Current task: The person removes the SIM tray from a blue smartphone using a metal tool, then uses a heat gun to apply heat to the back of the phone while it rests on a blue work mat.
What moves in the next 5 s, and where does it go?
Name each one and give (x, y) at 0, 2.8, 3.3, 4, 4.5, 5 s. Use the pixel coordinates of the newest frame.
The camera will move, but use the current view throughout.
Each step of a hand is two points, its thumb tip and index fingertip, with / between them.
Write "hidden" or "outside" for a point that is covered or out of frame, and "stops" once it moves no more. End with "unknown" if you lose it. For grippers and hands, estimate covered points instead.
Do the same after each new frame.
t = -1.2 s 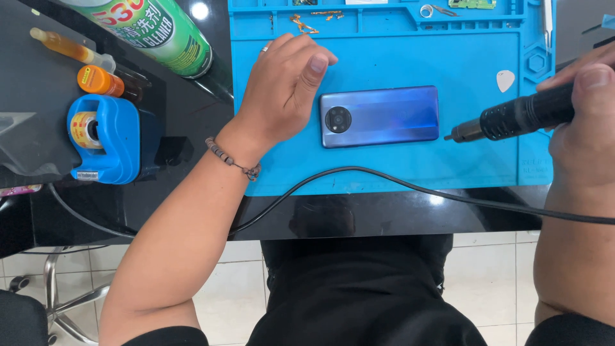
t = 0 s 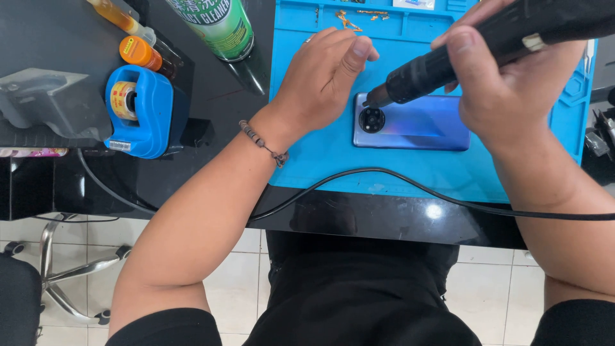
black heat gun: (490, 44) (525, 51) (536, 94) (607, 72) (496, 64) outside
left hand: (361, 49)/(376, 66) (353, 44)/(364, 73) (362, 46)/(378, 69) stops
right hand: (457, 27)/(457, 38) (543, 20)/(518, 37) (470, 90)/(488, 88) (610, 40)/(611, 39) (421, 72)/(440, 66) (582, 84)/(576, 100)

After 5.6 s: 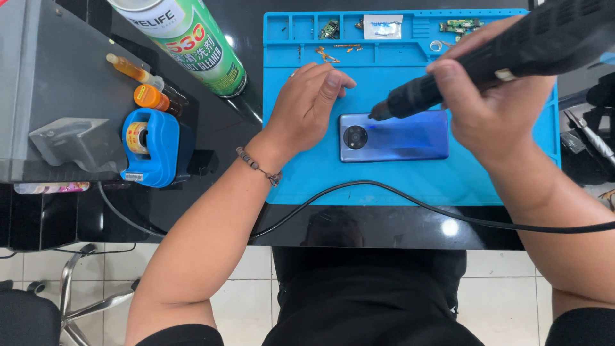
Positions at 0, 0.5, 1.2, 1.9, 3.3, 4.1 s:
black heat gun: (480, 67) (494, 105) (524, 65) (501, 107) (439, 82) (451, 61)
right hand: (442, 57)/(455, 56) (442, 101)/(457, 101) (502, 40)/(509, 45) (455, 100)/(469, 99) (381, 94)/(396, 93) (408, 58)/(421, 58)

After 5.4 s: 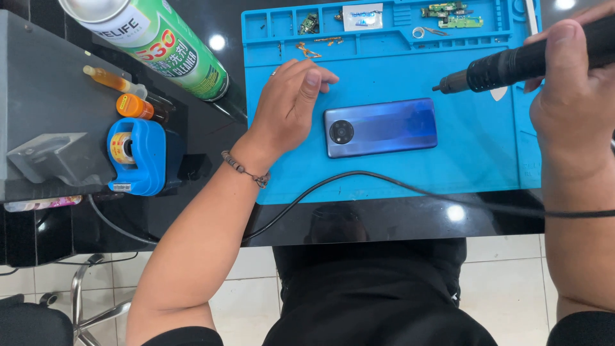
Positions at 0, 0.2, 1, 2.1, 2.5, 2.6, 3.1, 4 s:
black heat gun: (562, 54) (572, 55) (537, 106) (525, 109) (551, 80) (549, 63) (448, 38) (423, 68)
right hand: (566, 27)/(563, 32) (574, 29)/(570, 36) (510, 85)/(515, 88) (490, 95)/(492, 103) (550, 58)/(538, 61) (552, 38)/(538, 45) (420, 25)/(424, 36) (376, 65)/(390, 70)

